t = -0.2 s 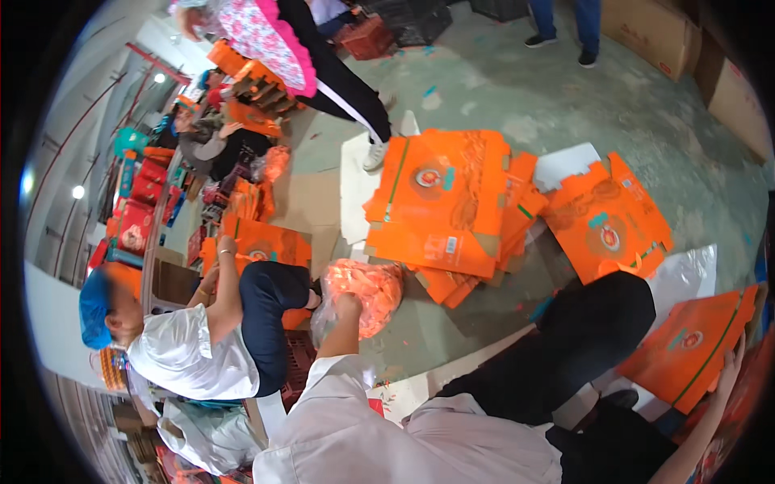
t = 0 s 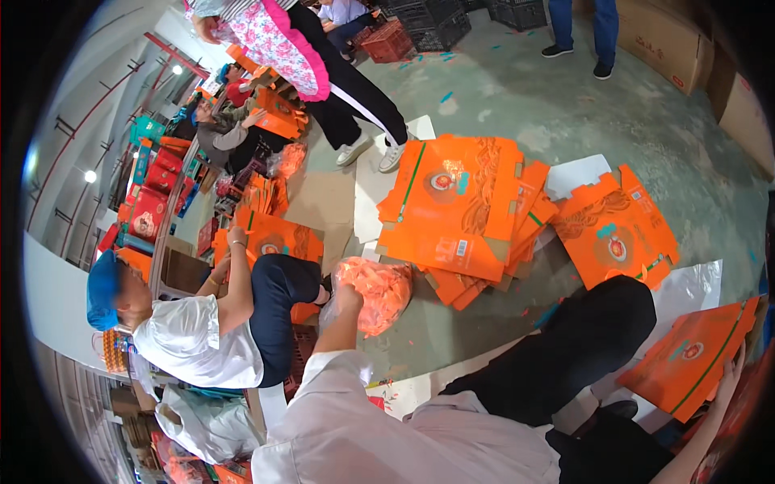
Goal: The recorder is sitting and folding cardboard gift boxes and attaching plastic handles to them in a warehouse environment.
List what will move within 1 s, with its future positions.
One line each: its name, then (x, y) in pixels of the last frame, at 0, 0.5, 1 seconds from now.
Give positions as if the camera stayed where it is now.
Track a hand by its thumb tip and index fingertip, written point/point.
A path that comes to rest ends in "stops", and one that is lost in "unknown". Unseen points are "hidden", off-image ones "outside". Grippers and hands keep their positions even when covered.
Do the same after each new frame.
orange plastic handle: hidden (346, 273) (360, 259)
left hand: (356, 291)/(356, 289) (351, 276)/(352, 274) (368, 262)/(364, 255)
right hand: (732, 358)/(742, 339) (736, 362)/(745, 342) (743, 371)/(754, 356)

